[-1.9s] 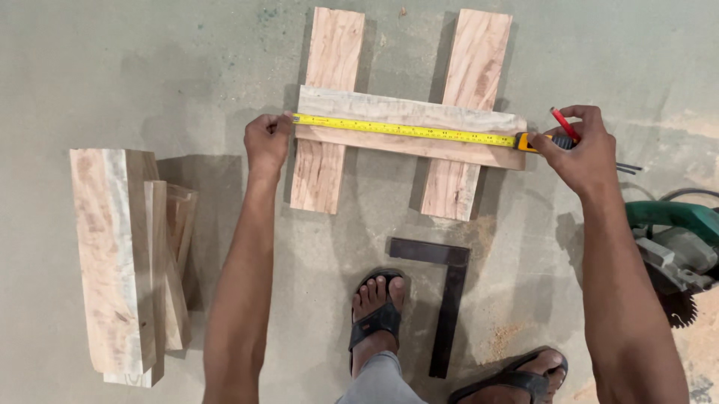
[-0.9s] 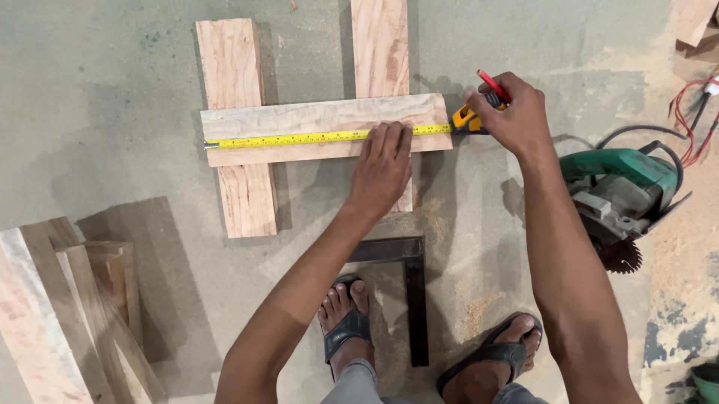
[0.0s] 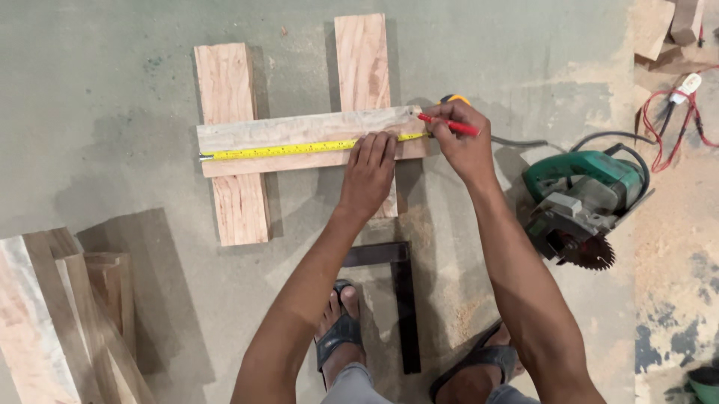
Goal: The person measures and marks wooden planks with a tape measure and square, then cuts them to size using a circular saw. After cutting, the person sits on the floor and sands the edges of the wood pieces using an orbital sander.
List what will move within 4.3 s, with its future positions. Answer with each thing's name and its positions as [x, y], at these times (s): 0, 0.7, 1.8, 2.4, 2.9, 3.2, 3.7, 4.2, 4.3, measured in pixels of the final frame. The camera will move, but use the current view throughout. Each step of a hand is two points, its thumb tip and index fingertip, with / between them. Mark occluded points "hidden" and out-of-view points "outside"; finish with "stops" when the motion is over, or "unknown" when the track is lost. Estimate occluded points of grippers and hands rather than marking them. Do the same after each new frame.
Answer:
yellow tape measure: [455, 104] [455, 104] [455, 104] [455, 104] [455, 104] [441, 112] [449, 131] [466, 227] [474, 224]
red pencil: [448, 125] [440, 122] [440, 124] [440, 124] [440, 124] [452, 100] [460, 113] [475, 193] [484, 174]
left hand: [390, 164]/[392, 136] [389, 163]/[391, 134] [390, 163]/[392, 136] [390, 163]/[392, 135] [389, 163]/[391, 136] [389, 162]/[391, 136] [397, 256]/[397, 226] [370, 267]/[368, 241] [371, 255]/[370, 229]
right hand: [437, 118]/[430, 114] [429, 128]/[425, 121] [427, 129]/[425, 123] [427, 129]/[424, 122] [427, 127]/[425, 118] [437, 127]/[439, 90] [441, 144]/[446, 121] [469, 209]/[472, 198] [473, 200]/[475, 191]

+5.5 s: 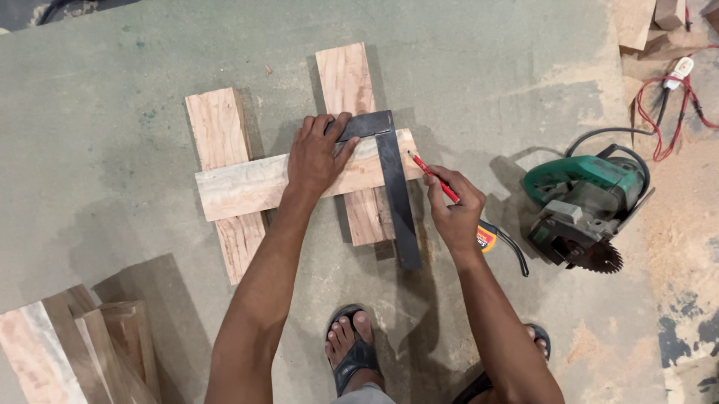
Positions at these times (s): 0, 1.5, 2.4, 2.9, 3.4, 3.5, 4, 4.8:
red pencil: [435, 177] [429, 196] [430, 239] stops
black try square: [386, 140] [388, 140] [392, 242] stops
green circular saw: [584, 209] [584, 209] [584, 209] [583, 216] [684, 89] [634, 98] [487, 192] [456, 192]
left hand: [357, 140]/[347, 114] [359, 144]/[347, 114] [367, 248]/[352, 225] [312, 181]/[322, 145] [322, 178]/[339, 142] [331, 175]/[347, 138] [334, 173]/[359, 129] [338, 180]/[358, 129]
right hand: [433, 175]/[433, 164] [420, 194]/[418, 184] [486, 185]/[482, 172] [560, 188]/[568, 173] outside/[706, 88] [679, 75]/[667, 85] [513, 150]/[506, 156] [470, 140]/[477, 168]

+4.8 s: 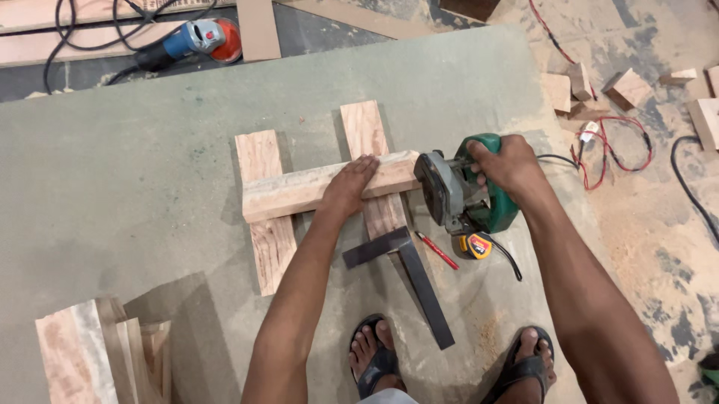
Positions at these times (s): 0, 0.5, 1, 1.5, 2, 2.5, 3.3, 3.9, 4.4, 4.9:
green circular saw: [466, 185] [467, 187] [466, 186] [465, 186] [464, 186] [462, 184] [459, 180] [457, 177] [455, 173] [452, 169]
right hand: [472, 147]/[478, 169] [472, 146]/[476, 166] [471, 147]/[475, 167] [470, 148]/[477, 169] [470, 148]/[476, 169] [469, 148]/[476, 169] [467, 145]/[475, 163] [465, 141]/[472, 160] [462, 137]/[471, 156] [459, 134]/[468, 153]

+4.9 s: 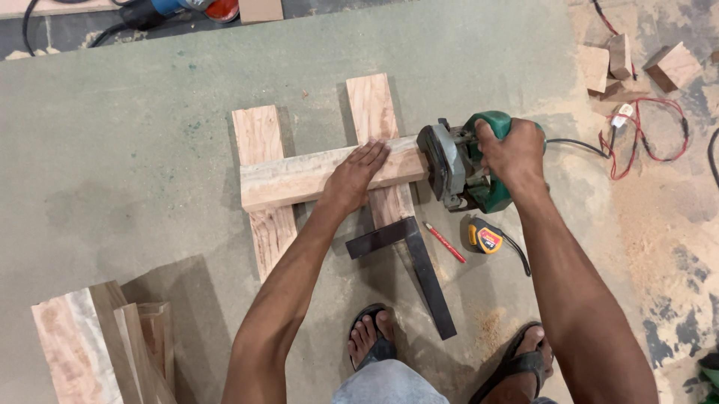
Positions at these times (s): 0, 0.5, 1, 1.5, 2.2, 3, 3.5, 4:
green circular saw: [467, 164] [465, 159] [463, 152] [464, 156] [463, 159] [462, 154] [460, 150] [458, 145]
right hand: [478, 124]/[486, 145] [476, 119]/[484, 141] [473, 113]/[481, 136] [475, 117]/[482, 137] [474, 119]/[481, 140] [473, 116]/[480, 136] [473, 114]/[479, 133] [472, 110]/[478, 129]

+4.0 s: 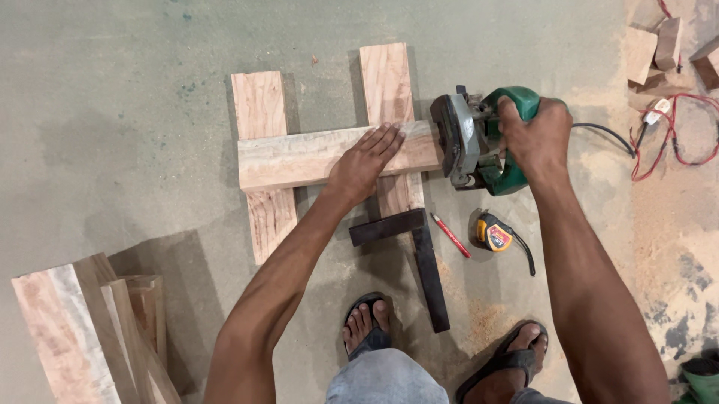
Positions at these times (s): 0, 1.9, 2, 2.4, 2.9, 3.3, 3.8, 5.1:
wooden plank with grey edge: [343, 156] [341, 159] [341, 159] [341, 159] [342, 159] [345, 187] [343, 193] [332, 166]
green circular saw: [483, 140] [566, 113] stops
small wood offcut: hidden [468, 49] [518, 41] [669, 59] hidden hidden hidden hidden
left hand: [369, 172]/[402, 135] [475, 45]/[463, 46] [499, 28]/[492, 31] [410, 109]/[414, 109] [376, 155]/[353, 138] [379, 192]/[365, 167] [362, 206]/[365, 178] [343, 184]/[361, 148]

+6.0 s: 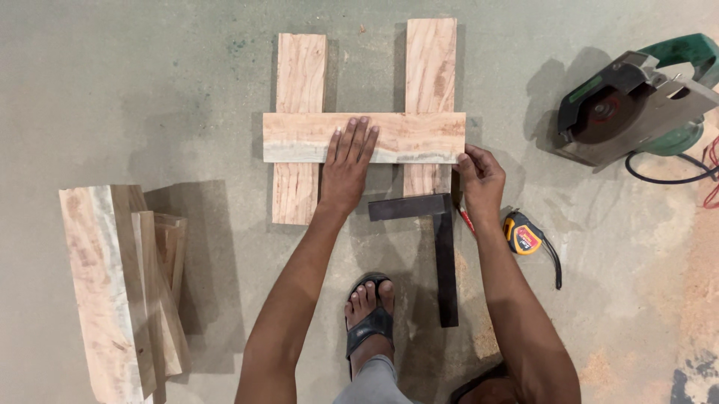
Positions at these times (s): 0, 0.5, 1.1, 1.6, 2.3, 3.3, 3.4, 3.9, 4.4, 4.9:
wooden plank with grey edge: [364, 137] [370, 117] [369, 116] [370, 115] [216, 174] [253, 174] stops
yellow tape measure: [522, 235] [522, 235] [522, 235] [522, 235] [522, 235] [526, 242] [564, 255] outside outside hidden
red pencil: [467, 220] [467, 220] [467, 220] [467, 220] [467, 220] [534, 245] [573, 262] outside outside hidden
black try square: [443, 219] [443, 219] [443, 219] [443, 219] [443, 219] [467, 214] [489, 217] [626, 380] outside [597, 380]
left hand: [351, 164]/[375, 126] [368, 147]/[379, 105] [293, 119]/[271, 101] [370, 140]/[377, 89] [259, 178]/[216, 162] [427, 225]/[421, 196] [446, 229]/[442, 200] [572, 350]/[591, 330] [559, 369]/[573, 356] [629, 186]/[620, 182]
right hand: [462, 154]/[462, 147] [470, 139]/[469, 129] [463, 122]/[474, 98] [473, 143]/[482, 129] [424, 170]/[428, 152] [515, 243]/[548, 232] [551, 256]/[580, 254] outside outside outside

